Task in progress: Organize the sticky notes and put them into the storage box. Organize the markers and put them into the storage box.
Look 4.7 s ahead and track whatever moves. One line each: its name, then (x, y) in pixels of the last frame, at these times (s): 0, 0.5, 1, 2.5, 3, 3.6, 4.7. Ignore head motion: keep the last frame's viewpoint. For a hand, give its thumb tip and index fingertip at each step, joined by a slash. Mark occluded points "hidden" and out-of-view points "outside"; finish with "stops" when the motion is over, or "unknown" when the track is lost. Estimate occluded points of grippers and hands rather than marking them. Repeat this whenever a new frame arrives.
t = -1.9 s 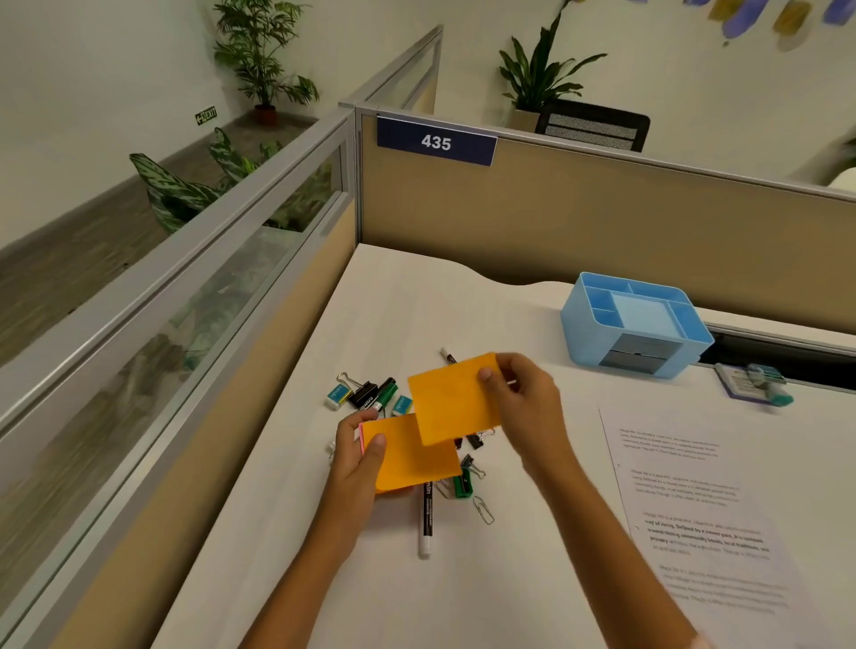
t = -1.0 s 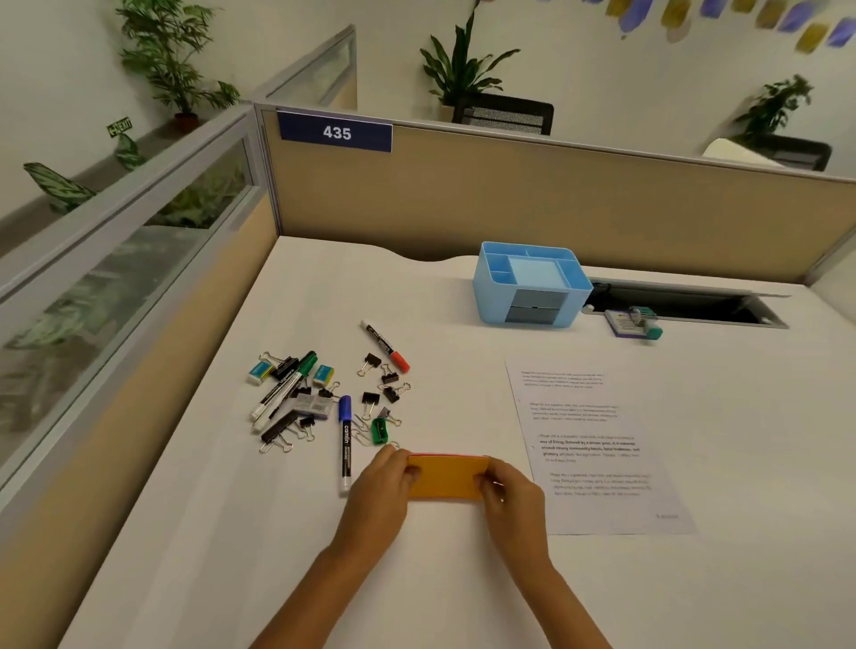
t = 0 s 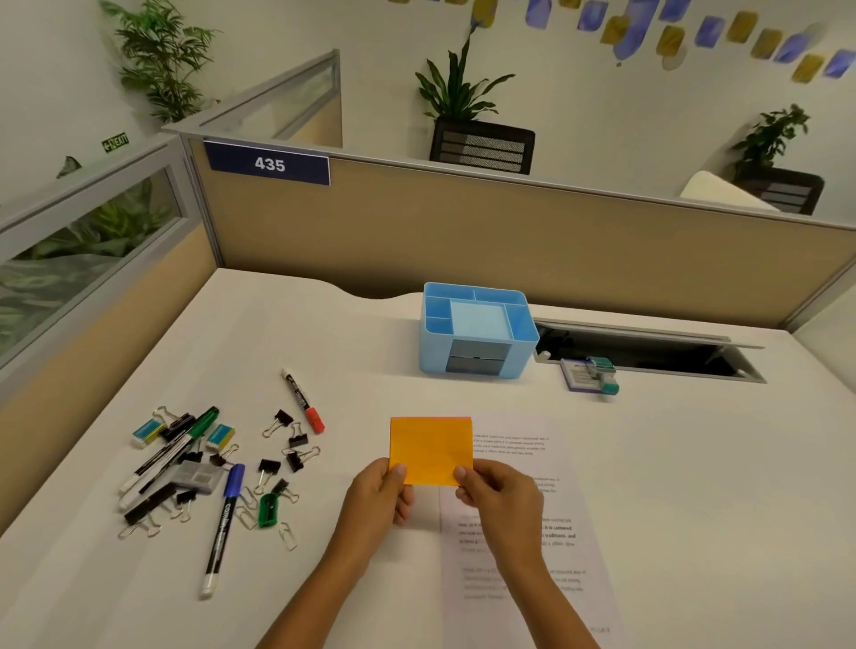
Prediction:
orange sticky notes: (431, 450) (546, 299) (518, 320) stops
red-capped marker: (302, 400) (302, 400) (302, 400) (302, 400) (291, 365) (116, 556) (135, 549)
green-capped marker: (171, 456) (171, 456) (171, 456) (171, 456) (171, 456) (171, 456) (183, 440)
left hand: (398, 464)/(407, 488) (417, 430)/(405, 403) (423, 425)/(407, 412) (274, 394)/(315, 383) (289, 379)/(291, 377) (109, 529)/(140, 529) (126, 523)/(162, 516)
right hand: (458, 469)/(459, 467) (566, 308)/(565, 313) (526, 322)/(535, 322) (366, 513)/(369, 480) (373, 505)/(373, 473) (372, 499)/(374, 473) (196, 401)/(203, 404)

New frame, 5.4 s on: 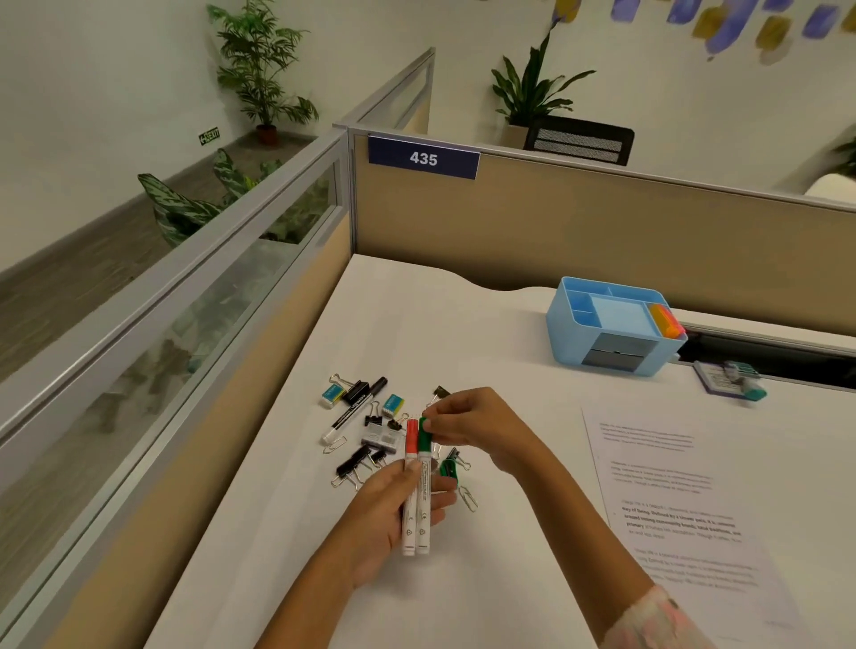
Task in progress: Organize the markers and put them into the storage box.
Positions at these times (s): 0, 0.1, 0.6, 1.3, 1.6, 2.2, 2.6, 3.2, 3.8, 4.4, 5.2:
red-capped marker: (411, 486) (423, 485) (511, 456) (631, 277) (591, 296) (586, 302) stops
green-capped marker: (424, 486) (436, 486) (519, 461) (632, 283) (591, 301) stops
black-capped marker: (354, 409) (354, 409) (354, 409) (354, 409) (354, 409) (354, 409) (354, 409) (367, 398) (366, 435) (430, 475) (537, 471)
blue-capped marker: (415, 474) (415, 474) (415, 474) (415, 474) (415, 474) (415, 474) (415, 474) (415, 474) (416, 475) (452, 469) (550, 475)
left hand: (422, 464)/(437, 462) (440, 467)/(452, 463) (525, 462)/(531, 459) (547, 412)/(532, 383) (548, 417)/(531, 402) (546, 414)/(535, 384) (455, 407)/(466, 399) (360, 407)/(351, 404) (375, 447)/(369, 436) (442, 467)/(453, 455) (560, 476)/(565, 467)
right hand: (423, 426)/(422, 422) (437, 425)/(433, 420) (518, 436)/(507, 425) (653, 270)/(643, 273) (602, 289)/(592, 292) (607, 306)/(605, 284) (553, 425)/(545, 405) (523, 468)/(530, 448) (405, 492)/(419, 479) (471, 494)/(468, 491) (573, 448)/(575, 402)

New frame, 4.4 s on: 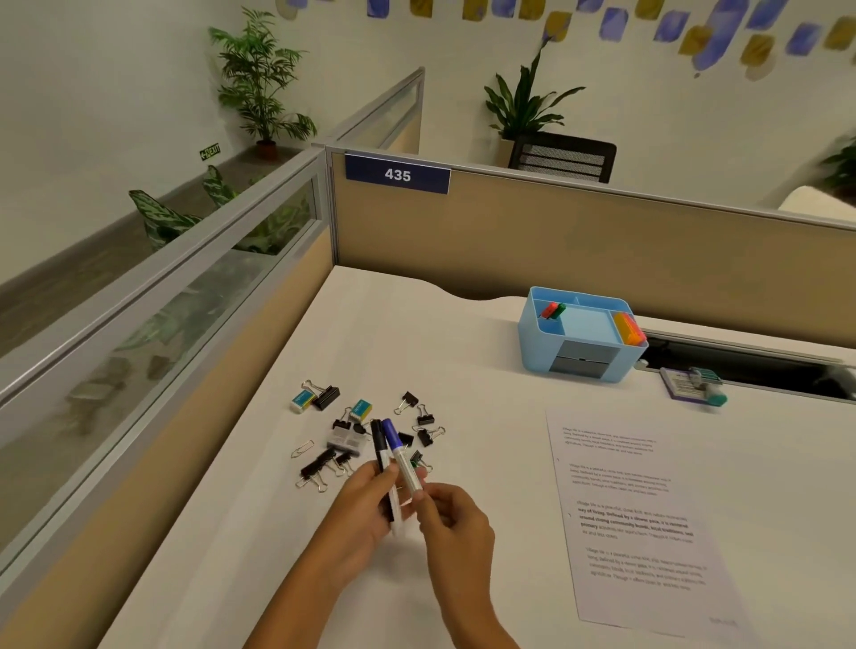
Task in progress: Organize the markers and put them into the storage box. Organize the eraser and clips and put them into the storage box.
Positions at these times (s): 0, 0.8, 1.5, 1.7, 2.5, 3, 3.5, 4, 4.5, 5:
black-capped marker: (387, 475) (489, 472) (571, 365) (593, 313) (554, 323) stops
blue-capped marker: (405, 468) (499, 475) (570, 372) (590, 318) (565, 325) stops
small blue and white staple box: (346, 439) (346, 439) (346, 439) (346, 439) (346, 439) (346, 439) (357, 440) (386, 420) (465, 430) (513, 437)
left hand: (395, 467)/(409, 455) (510, 476)/(516, 468) (521, 418)/(505, 381) (511, 426)/(499, 397) (508, 428)/(500, 404) (478, 429)/(482, 407) (377, 440)/(345, 416) (398, 412)/(400, 412) (447, 423)/(477, 421) (509, 412)/(526, 435)
right hand: (419, 492)/(416, 489) (518, 448)/(524, 405) (585, 360)/(579, 347) (606, 307)/(601, 299) (551, 322)/(554, 305) (507, 450)/(505, 432) (501, 484)/(496, 468) (503, 486)/(497, 469) (525, 445)/(518, 424) (521, 455)/(515, 399)

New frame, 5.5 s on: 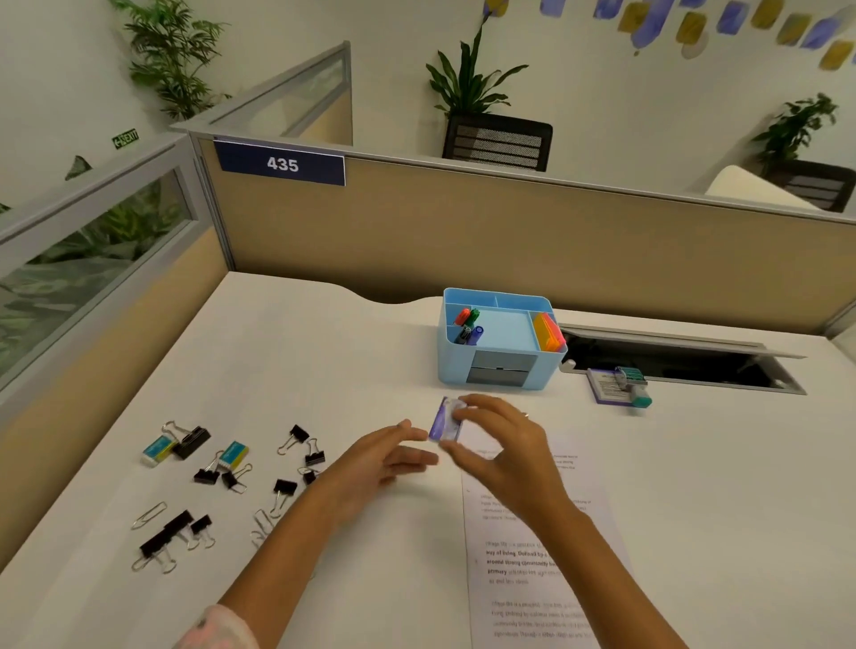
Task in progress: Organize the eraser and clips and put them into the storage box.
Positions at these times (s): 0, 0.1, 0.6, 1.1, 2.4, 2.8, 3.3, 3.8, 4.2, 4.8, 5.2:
small blue and white staple box: (447, 420) (475, 381) (498, 318) (489, 314) stops
eraser in teal and yellow sleeve: (158, 450) (158, 450) (158, 450) (158, 450) (158, 450) (162, 447) (153, 455) (135, 445) (185, 440) (418, 463) (513, 469)
eraser in teal and yellow sleeve: (233, 455) (233, 455) (233, 455) (233, 455) (233, 455) (233, 455) (233, 455) (230, 454) (264, 441) (448, 460) (526, 473)
left hand: (410, 423)/(431, 441) (408, 431)/(417, 428) (407, 423)/(407, 397) (407, 424)/(407, 397) (232, 447)/(242, 414) (131, 468)/(168, 438) (137, 468)/(157, 444) (137, 458)/(141, 428) (204, 444)/(201, 421) (408, 463)/(419, 450) (510, 467)/(506, 451)
right hand: (442, 445)/(451, 410) (468, 402)/(481, 380) (487, 312)/(504, 317) (497, 313)/(503, 319) (398, 546)/(388, 529) (397, 553)/(388, 534) (295, 469)/(281, 457) (230, 455)/(220, 447) (254, 448)/(254, 418) (436, 477)/(441, 441) (520, 488)/(524, 459)

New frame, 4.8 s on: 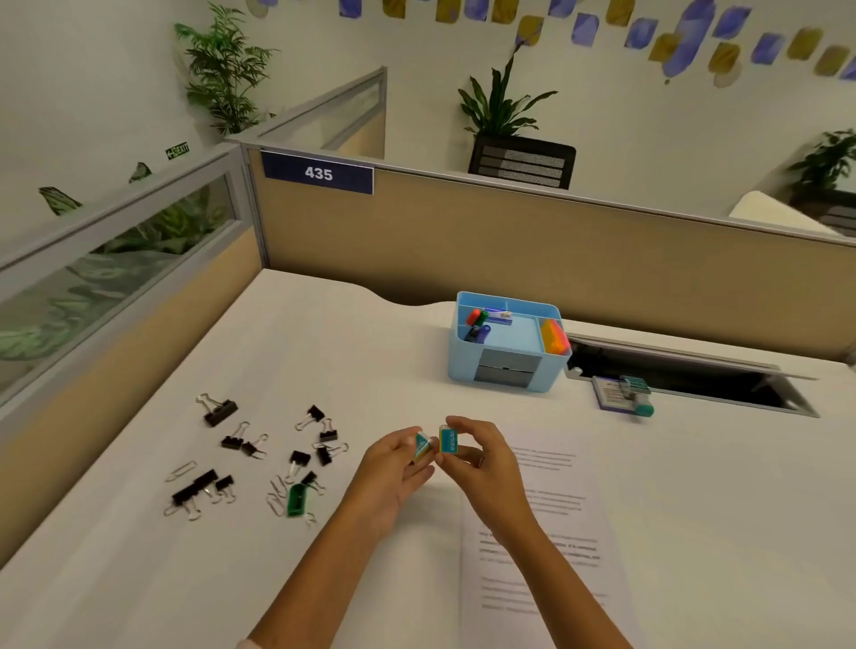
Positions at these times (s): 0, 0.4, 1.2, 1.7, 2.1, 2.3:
eraser in teal and yellow sleeve: (421, 443) (509, 454) (539, 364) (520, 323) stops
eraser in teal and yellow sleeve: (448, 439) (520, 459) (553, 366) (533, 323) stops
left hand: (411, 441)/(423, 431) (506, 451)/(504, 438) (472, 412)/(454, 390) (450, 411)/(435, 388) (459, 408)/(437, 387) (449, 413)/(435, 388)
right hand: (436, 452)/(442, 420) (514, 470)/(519, 444) (546, 376)/(548, 348) (523, 329)/(524, 314) (521, 327)/(527, 307) (521, 325)/(528, 307)

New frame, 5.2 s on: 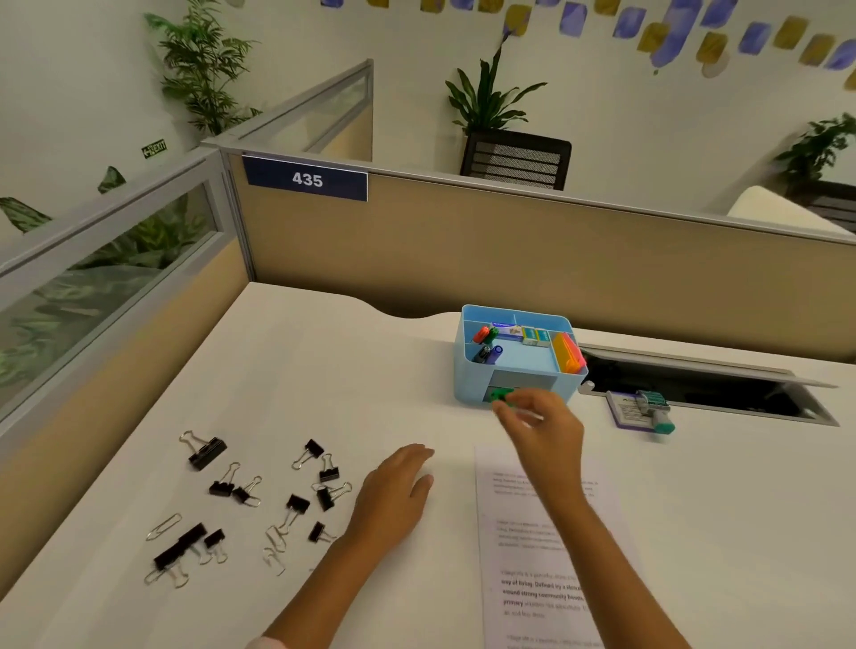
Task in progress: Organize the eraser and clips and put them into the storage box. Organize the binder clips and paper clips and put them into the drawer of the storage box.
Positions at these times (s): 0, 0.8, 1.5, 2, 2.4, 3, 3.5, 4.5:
green pencil sharpener: (500, 395) (501, 340) stops
translucent gray organizer drawer: (523, 381) (523, 381) (522, 381) (525, 381) (527, 406) stops
black binder clips and paper clips: (254, 506) (254, 506) (254, 506) (254, 506) (254, 506) (254, 506) (254, 506) (317, 519)
left hand: (428, 471)/(432, 444) (433, 442)/(433, 415) (432, 444)/(433, 417) (432, 443)/(433, 417) (431, 444)/(432, 418) (400, 461)/(408, 428) (206, 503)/(197, 466) (222, 472)/(219, 439)
right hand: (495, 404)/(503, 396) (512, 340)/(515, 335) (510, 394)/(509, 398) (527, 378)/(513, 387) (523, 408)/(514, 415) (509, 425)/(497, 432) (318, 539)/(329, 501) (358, 549)/(368, 505)

